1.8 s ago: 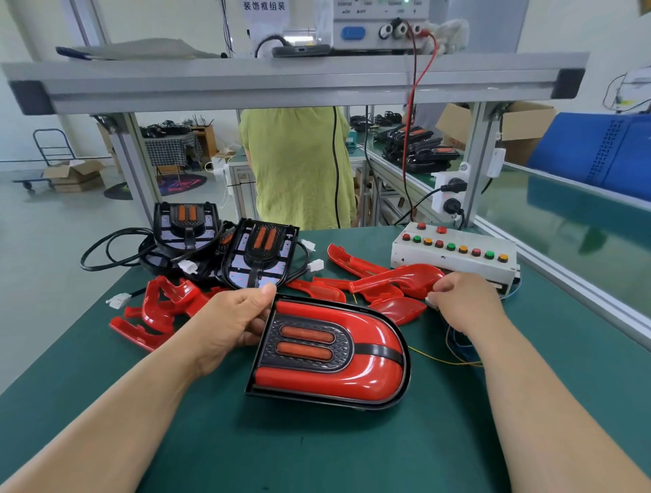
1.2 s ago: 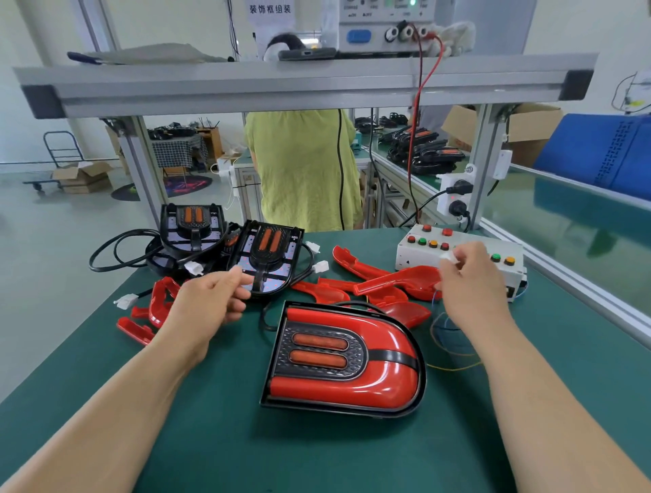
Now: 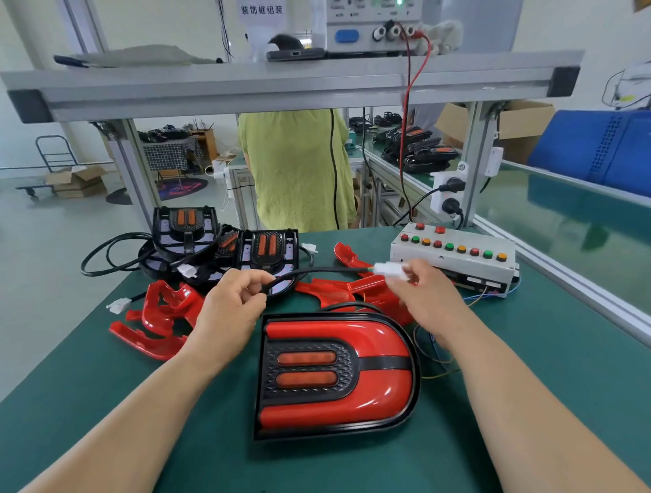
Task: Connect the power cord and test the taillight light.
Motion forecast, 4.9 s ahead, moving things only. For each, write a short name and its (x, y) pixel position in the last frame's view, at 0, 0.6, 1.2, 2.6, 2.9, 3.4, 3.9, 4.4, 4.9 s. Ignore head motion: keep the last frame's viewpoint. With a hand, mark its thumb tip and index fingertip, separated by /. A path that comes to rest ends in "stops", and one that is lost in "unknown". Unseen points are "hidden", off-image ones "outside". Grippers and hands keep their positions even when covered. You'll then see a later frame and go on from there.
red and black taillight: (336, 373) (336, 365) (334, 366) (371, 371) (371, 370) (371, 369) (371, 367) (371, 367) (370, 360)
test wires with white connector: (401, 271) (389, 270) (386, 277) (386, 274) (378, 279) (372, 284) (369, 286) (367, 287) (367, 293)
left hand: (260, 296)/(274, 281) (265, 306)/(282, 289) (293, 262)/(304, 267) (366, 275)/(369, 270) (360, 281)/(371, 269) (360, 289)/(368, 280) (357, 292)/(361, 286) stops
right hand: (388, 276)/(388, 272) (387, 264)/(382, 268) (374, 277)/(370, 271) (381, 286)/(374, 268) (376, 289)/(374, 261) (371, 296)/(375, 275) (373, 291)/(374, 288) (370, 292)/(371, 288) (393, 257)/(404, 272)

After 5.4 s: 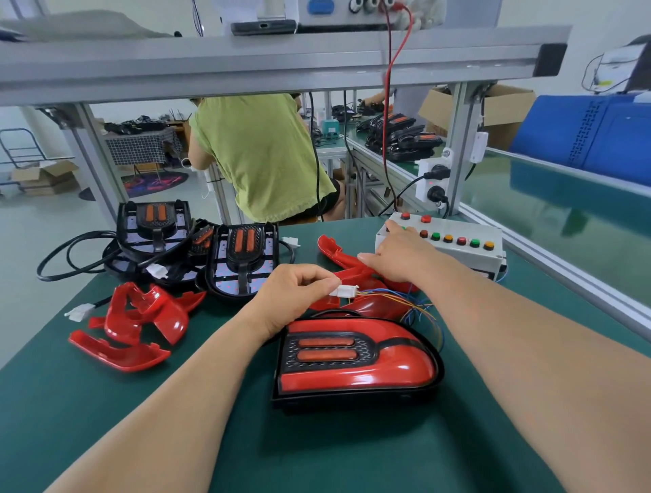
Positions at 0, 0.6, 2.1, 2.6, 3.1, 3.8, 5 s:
right hand: (357, 253)/(382, 256) (356, 255)/(380, 252) (400, 244)/(418, 221) (395, 248)/(410, 222) stops

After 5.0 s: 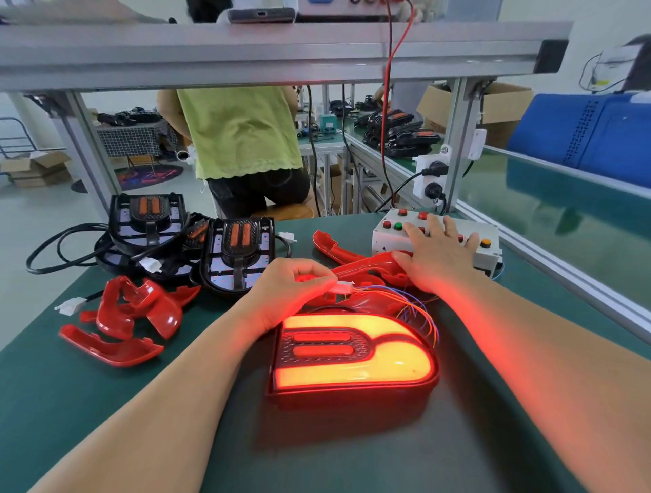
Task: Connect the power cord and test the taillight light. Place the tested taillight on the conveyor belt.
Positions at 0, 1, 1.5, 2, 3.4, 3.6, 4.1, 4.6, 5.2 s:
red and black taillight: (353, 355) (353, 355) (353, 356) (352, 356) (354, 357) (353, 357) (356, 360) (354, 369) (339, 254)
test wires with white connector: (346, 288) (347, 287) (343, 283) (341, 285) (405, 283) (403, 271) (396, 269) (394, 269) (406, 287)
left hand: (337, 280)/(338, 285) (333, 280)/(335, 284) (332, 277)/(338, 278) (330, 278)/(334, 280) (330, 286)/(330, 270) (342, 290)/(326, 299) (354, 303)/(333, 320) (349, 310)/(323, 328) (301, 230)/(306, 256)
right hand: (392, 247)/(406, 220) (394, 250)/(411, 217) (376, 228)/(372, 239) (332, 287)/(335, 278) (401, 282)/(403, 276) (398, 267)/(401, 257) (389, 265)/(388, 262) (388, 266)/(385, 267) (403, 216)/(362, 238)

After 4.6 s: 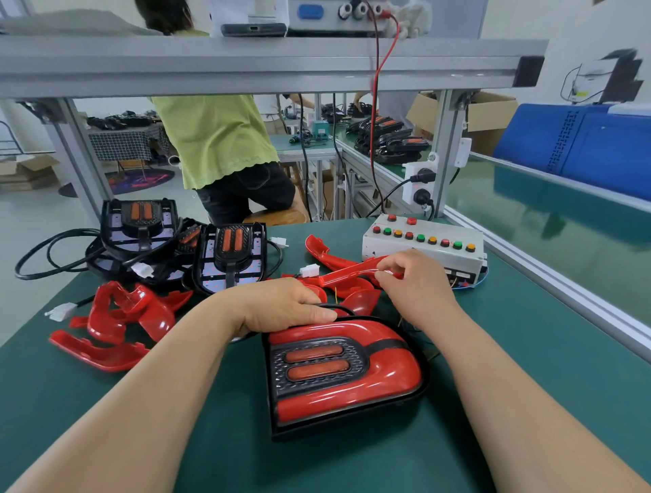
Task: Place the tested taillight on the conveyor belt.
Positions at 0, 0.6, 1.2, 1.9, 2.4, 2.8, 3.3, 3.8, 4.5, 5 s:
red and black taillight: (344, 370) (329, 258) (333, 274) (444, 229) (373, 248) (404, 214) (638, 228) outside outside outside
test wires with white connector: (382, 272) (401, 292) stops
left hand: (338, 312)/(314, 330) (292, 235)/(297, 260) (296, 222)/(313, 247) (282, 273)/(265, 287) (290, 210)/(302, 222) (315, 226)/(330, 224) (536, 232)/(551, 232) outside outside outside
right hand: (377, 270)/(374, 271) (389, 222)/(351, 243) (366, 236)/(322, 248) (487, 211)/(433, 201) (423, 215)/(369, 222) (440, 168)/(411, 181) outside outside outside outside

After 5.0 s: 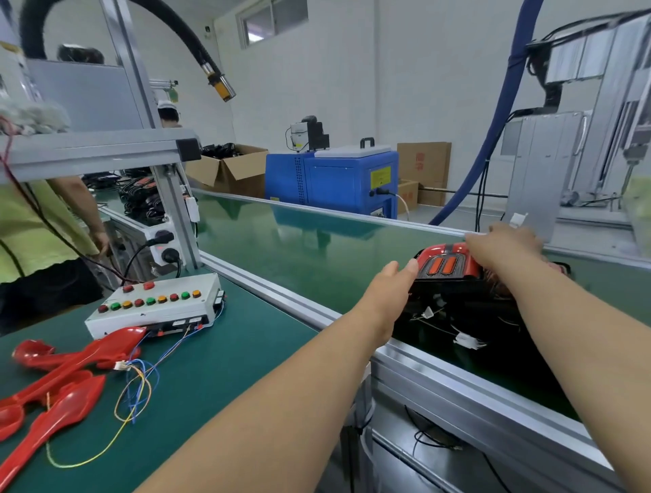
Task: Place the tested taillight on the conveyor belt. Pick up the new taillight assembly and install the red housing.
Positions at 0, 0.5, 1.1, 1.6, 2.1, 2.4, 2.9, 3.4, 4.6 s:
red and black taillight: (448, 266) (424, 271) hidden hidden hidden hidden hidden hidden hidden
left hand: (415, 260)/(409, 272) (314, 261)/(323, 264) (40, 308)/(58, 303) outside outside outside outside outside outside
right hand: (468, 233)/(492, 235) (395, 199)/(396, 189) (115, 271)/(111, 263) outside outside outside outside (46, 346)/(12, 345) outside

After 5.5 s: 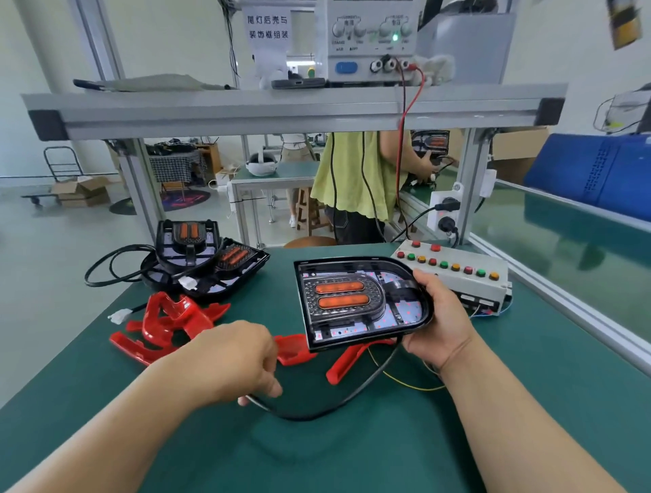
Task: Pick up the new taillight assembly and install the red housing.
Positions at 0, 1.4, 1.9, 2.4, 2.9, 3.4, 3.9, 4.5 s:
black taillight assembly: (361, 301) (338, 318) (326, 298) (326, 296) (325, 293) (337, 290) stops
red plastic housing: (292, 350) (331, 294) (351, 317) (351, 314) (350, 313) (345, 314) (344, 315) (339, 314)
left hand: (278, 385)/(256, 377) (319, 313)/(325, 280) (335, 333)/(339, 306) (333, 331)/(338, 303) (335, 330)/(341, 300) (336, 319)/(332, 283) (296, 311)/(309, 320) (296, 311)/(297, 320)
right hand: (406, 272)/(378, 273) (385, 270)/(351, 284) (383, 269)/(346, 286) (385, 269)/(346, 284) (383, 264)/(344, 282) (351, 293)/(351, 279) (360, 292)/(358, 273) (361, 285)/(354, 274)

